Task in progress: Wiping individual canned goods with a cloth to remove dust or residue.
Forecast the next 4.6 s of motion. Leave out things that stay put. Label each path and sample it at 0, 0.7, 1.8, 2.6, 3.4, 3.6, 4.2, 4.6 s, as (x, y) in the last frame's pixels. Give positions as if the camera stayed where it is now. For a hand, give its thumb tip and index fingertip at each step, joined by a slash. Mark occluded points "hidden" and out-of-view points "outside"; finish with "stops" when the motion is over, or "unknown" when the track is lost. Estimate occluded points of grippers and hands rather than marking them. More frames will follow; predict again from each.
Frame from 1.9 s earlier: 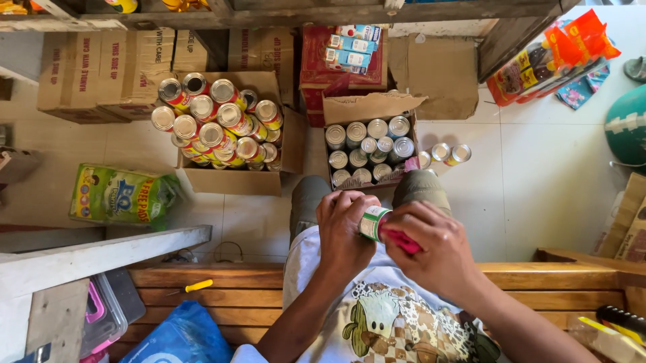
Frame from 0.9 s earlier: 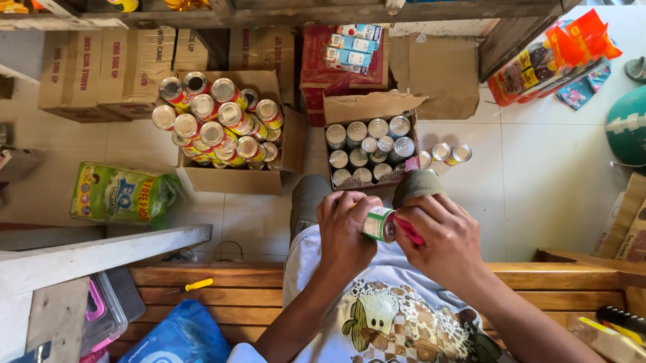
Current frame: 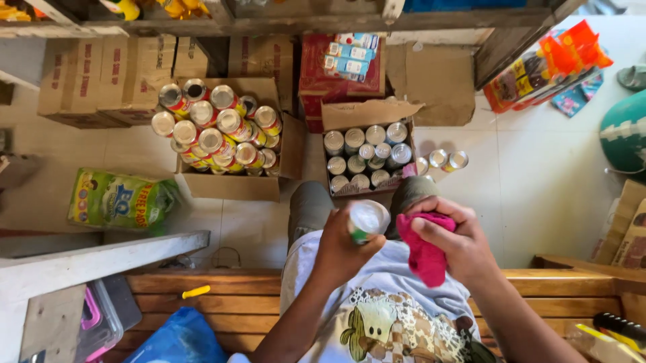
green Del Monte juice can: (366, 222) (372, 250) (365, 232) (360, 238) (380, 255) (378, 249) stops
pink cloth: (426, 247) (421, 255) (401, 221) (393, 228) (410, 224) (432, 222) (419, 250) (424, 263)
left hand: (378, 241)/(369, 217) (394, 290)/(400, 245) (389, 258)/(382, 208) (389, 266)/(381, 207) (388, 278)/(401, 232) (384, 261)/(393, 224) (372, 260)/(386, 221) (373, 255)/(391, 222)
right hand: (413, 227)/(411, 223) (404, 221)/(402, 206) (394, 233)/(394, 194) (393, 226)/(390, 221) (406, 238)/(392, 199) (429, 221)/(418, 202) (399, 265)/(388, 247) (402, 252)/(392, 248)

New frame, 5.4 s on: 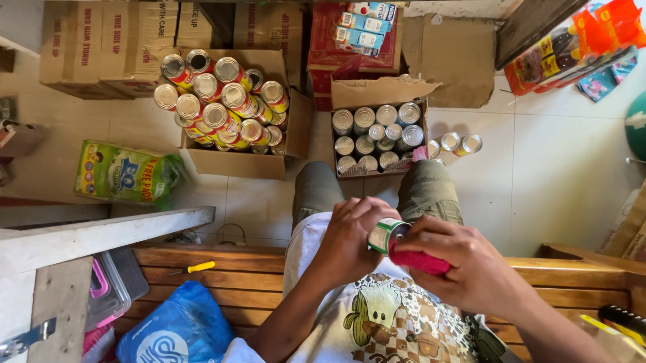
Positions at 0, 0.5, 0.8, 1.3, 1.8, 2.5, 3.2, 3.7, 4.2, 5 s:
green Del Monte juice can: (386, 236) (384, 239) (388, 237) (390, 233) (389, 230) (388, 229) (387, 227) (387, 224) (386, 222) (383, 221)
pink cloth: (419, 261) (415, 253) (418, 252) (423, 266) (419, 260) (415, 261) (423, 242) (419, 253) (418, 254) (415, 245)
left hand: (381, 244)/(396, 221) (384, 244)/(397, 225) (390, 243)/(402, 223) (389, 239)/(399, 219) (387, 236)/(397, 215) (391, 231)/(398, 210) (389, 229)/(398, 207) (390, 224)/(397, 204) (385, 219)/(391, 200) (382, 221)/(389, 202)
right hand: (409, 273)/(392, 253) (403, 252)/(392, 239) (409, 245)/(402, 231) (406, 265)/(391, 251) (405, 265)/(396, 245) (404, 261)/(396, 237) (413, 239)/(409, 219) (404, 261)/(396, 236) (405, 262)/(399, 242) (406, 256)/(400, 234)

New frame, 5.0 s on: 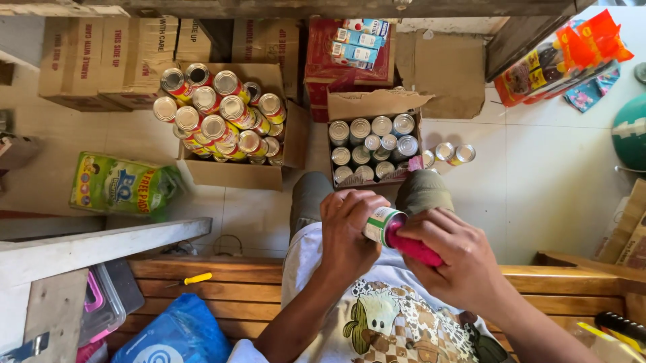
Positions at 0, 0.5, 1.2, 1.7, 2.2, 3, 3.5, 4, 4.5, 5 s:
green Del Monte juice can: (382, 225) (387, 217) (370, 189) hidden hidden (380, 202) (394, 171) (382, 159) (379, 142) (388, 155)
pink cloth: (414, 247) (464, 234) (412, 207) (394, 221) (396, 224) (415, 215) (420, 207) (406, 204) (404, 193) (418, 197)
left hand: (381, 225)/(387, 206) (402, 230)/(396, 204) (369, 186)/(364, 169) unknown
right hand: (405, 258)/(399, 236) (456, 231)/(458, 212) (396, 204)/(411, 196) (383, 215)/(402, 211) (384, 224)/(400, 210) (409, 211)/(420, 193) (413, 200)/(431, 180) (404, 198)/(418, 177) (397, 188)/(414, 168) (412, 186)/(420, 171)

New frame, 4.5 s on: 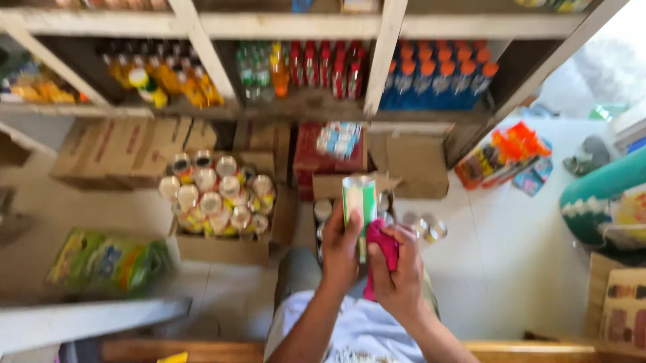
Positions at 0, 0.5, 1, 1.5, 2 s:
green Del Monte juice can: (359, 212) (367, 223) (375, 237) (378, 247) (377, 259)
pink cloth: (381, 252) (392, 255) (399, 242) (405, 242) (400, 284)
left hand: (360, 222)/(365, 207) (351, 218)/(362, 208) (366, 226)/(376, 210) (384, 243)/(387, 227) (373, 253)/(387, 247)
right hand: (375, 248)/(387, 231) (386, 245)/(392, 233) (397, 226)/(399, 216) (403, 219)/(401, 210) (402, 242)/(390, 242)

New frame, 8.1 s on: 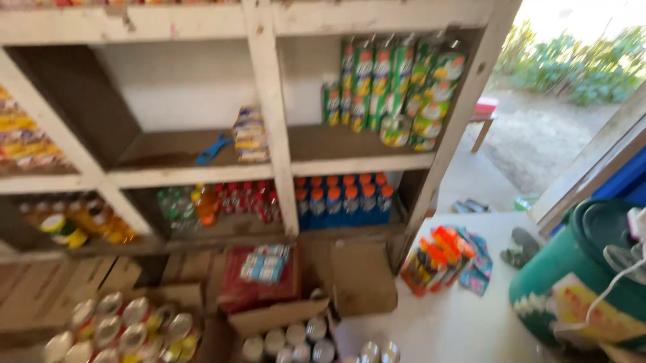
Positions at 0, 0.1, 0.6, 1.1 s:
left hand: outside/(312, 355) outside outside outside
right hand: (429, 354)/(439, 355) outside outside outside

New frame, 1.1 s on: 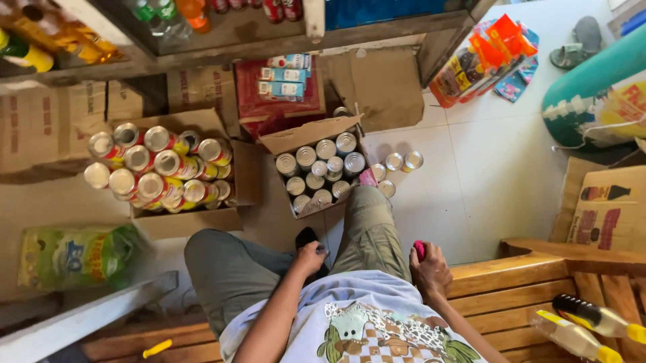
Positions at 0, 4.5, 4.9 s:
pink cloth: (419, 250) (314, 291) (319, 302)
green Del Monte juice can: (319, 169) hidden (304, 252)
right hand: (414, 250)/(421, 247) (305, 289)/(310, 274) (305, 307)/(316, 284)

